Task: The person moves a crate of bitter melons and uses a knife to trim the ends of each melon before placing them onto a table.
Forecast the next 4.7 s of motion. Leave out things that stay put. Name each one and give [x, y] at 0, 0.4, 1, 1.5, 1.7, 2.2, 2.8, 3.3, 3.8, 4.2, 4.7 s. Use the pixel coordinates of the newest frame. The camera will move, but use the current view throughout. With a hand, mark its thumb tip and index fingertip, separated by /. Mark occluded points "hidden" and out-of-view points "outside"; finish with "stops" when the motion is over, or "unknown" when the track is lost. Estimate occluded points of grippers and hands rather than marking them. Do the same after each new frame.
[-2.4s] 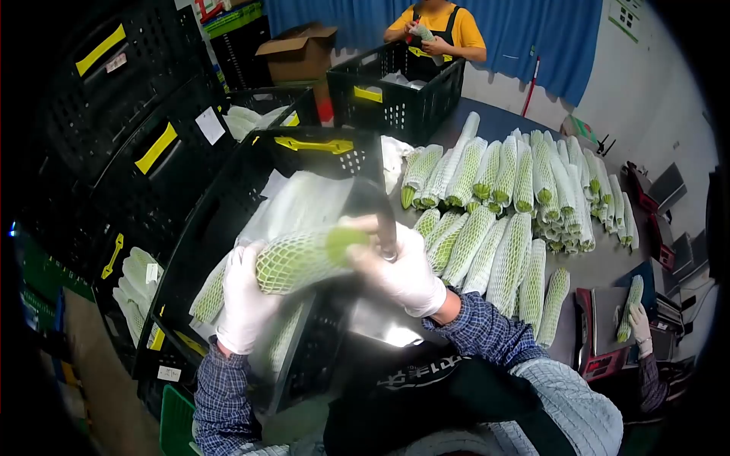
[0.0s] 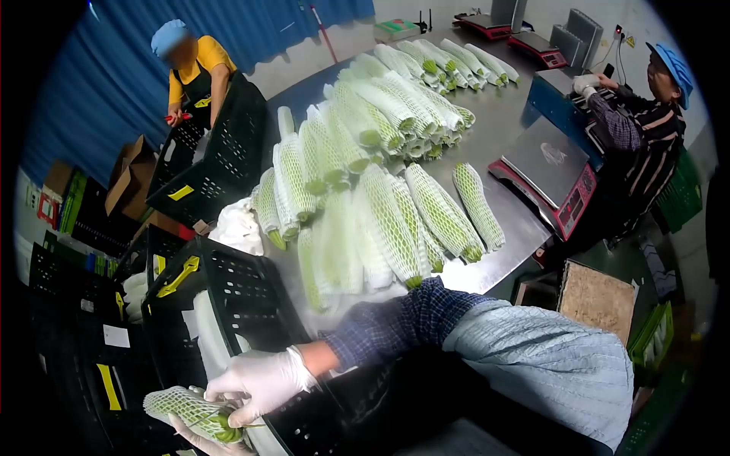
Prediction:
curved knife: [234, 401] [200, 395] [200, 413] [164, 310] [194, 334] [202, 385] [402, 262] [434, 227] [451, 206] [429, 213] [296, 324]
bitter melon in foam net: [194, 414] [196, 415] [183, 409] [200, 410] [197, 419] [182, 403] [377, 269] [473, 194] [448, 204] stops
bitter melon in foam net: [230, 444] [230, 444] [230, 444] [230, 444] [230, 444] [230, 444] [230, 444] [230, 444] [217, 400] [190, 396] [158, 426]
left hand: [220, 414]/[168, 405] [179, 422]/[180, 397] [170, 428]/[165, 409] [187, 415]/[182, 400] [184, 416]/[182, 407] [175, 421]/[175, 393] [209, 432]/[203, 389] [194, 383]/[193, 372] [231, 408]/[217, 410] [215, 411]/[194, 407] [180, 414]/[149, 417]
right hand: [242, 424]/[217, 400] [207, 402]/[206, 397] [197, 385]/[169, 395] [174, 305]/[159, 298] [194, 338]/[187, 336] [222, 419]/[192, 387] [386, 311]/[363, 255] [477, 204]/[477, 187] [463, 209]/[447, 192] [436, 214]/[420, 199] [278, 313]/[255, 305]

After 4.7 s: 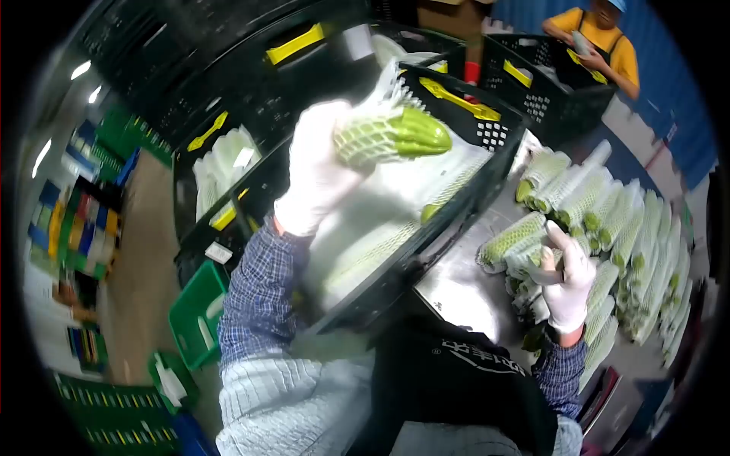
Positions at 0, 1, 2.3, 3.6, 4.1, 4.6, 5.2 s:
curved knife: [545, 275] [527, 270] [548, 291] [374, 306] [447, 287] [484, 216] [447, 203]
bitter melon in foam net: [386, 133] hidden hidden [203, 320] stops
bitter melon in foam net: [371, 258] [371, 258] [359, 139] [405, 175] [404, 165] [404, 229] [440, 196]
left hand: [364, 149]/[346, 108] [233, 208]/[221, 188] [368, 194]/[371, 159] [381, 183]/[377, 150] [379, 189]/[383, 151] [403, 273]/[425, 225] [441, 256]/[433, 188]
right hand: [546, 252]/[553, 230] [519, 272]/[518, 252] [542, 291]/[546, 268] [401, 280]/[404, 272] [457, 241]/[467, 229] [462, 263]/[461, 195] [523, 209]/[510, 187]

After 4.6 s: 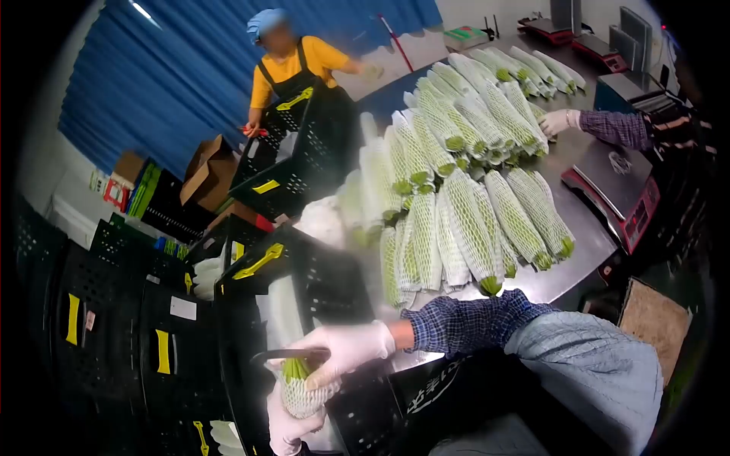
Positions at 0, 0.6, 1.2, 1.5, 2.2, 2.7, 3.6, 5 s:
curved knife: [291, 355] [266, 378] [239, 403] [259, 437] outside [284, 399] [263, 319] [367, 241]
bitter melon in foam net: [306, 385] [292, 347] [223, 400] [225, 401] [217, 402] [254, 384] [266, 390] [353, 293]
left hand: [322, 410]/[304, 375] [328, 378]/[283, 355] [258, 428]/[253, 382] [264, 393]/[265, 369] [232, 422]/[247, 380] [237, 385]/[245, 370] [243, 382]/[260, 360] [264, 383]/[297, 349]
right hand: [310, 388]/[272, 361] [290, 331]/[284, 320] [239, 392]/[192, 358] [250, 410]/[228, 404] [269, 412]/[251, 408] [290, 364]/[253, 364] [278, 339]/[279, 333] [388, 261]/[358, 269]

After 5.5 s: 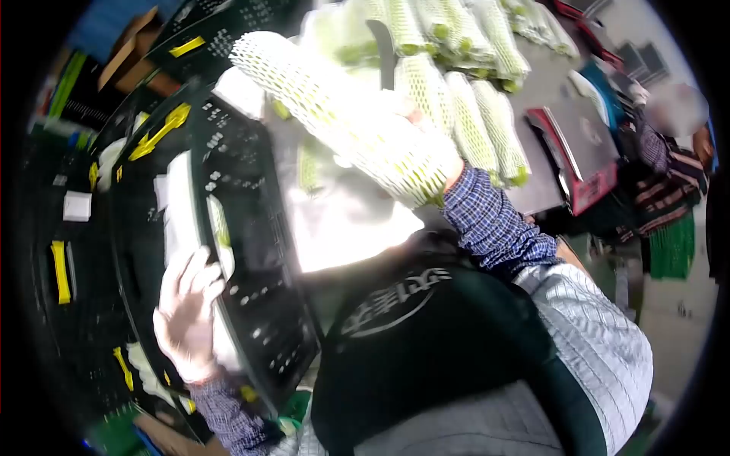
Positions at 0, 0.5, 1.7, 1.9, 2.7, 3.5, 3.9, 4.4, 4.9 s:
curved knife: [386, 57] [531, 120] [383, 157] [418, 158] [183, 257] [162, 252] [151, 249] [191, 269] [178, 268]
bitter melon in foam net: [344, 116] [514, 125] [459, 137] [459, 137] [459, 137] hidden hidden hidden hidden
bitter melon in foam net: [220, 234] [220, 234] [220, 234] [196, 212] [142, 323] [134, 350] [119, 362] [135, 385] [92, 374]
left hand: [151, 308]/[184, 250] [146, 290]/[165, 251] [228, 210]/[222, 205] [212, 206]/[210, 200] [125, 303]/[136, 282] [127, 294]/[134, 275] [137, 321]/[128, 271] [113, 353]/[100, 304] [127, 354]/[112, 304]
right hand: [413, 102]/[368, 102] [514, 134]/[513, 122] [396, 170]/[376, 148] [407, 169]/[393, 146] [218, 256]/[183, 259] [187, 178]/[179, 180] [182, 297]/[186, 270] [225, 324]/[206, 294] [204, 339]/[156, 299]

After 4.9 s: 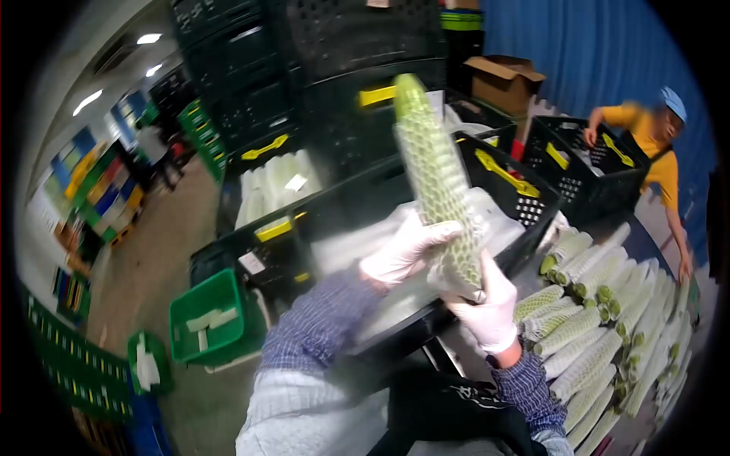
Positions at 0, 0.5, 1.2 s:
curved knife: [508, 265] [509, 256] [536, 265]
bitter melon in foam net: [438, 182] [448, 172] [433, 203]
left hand: [462, 231]/[468, 202] [458, 249]/[451, 198] [409, 253]/[452, 224]
right hand: [450, 290]/[476, 245] [497, 268]/[507, 238] [518, 267]/[519, 250]

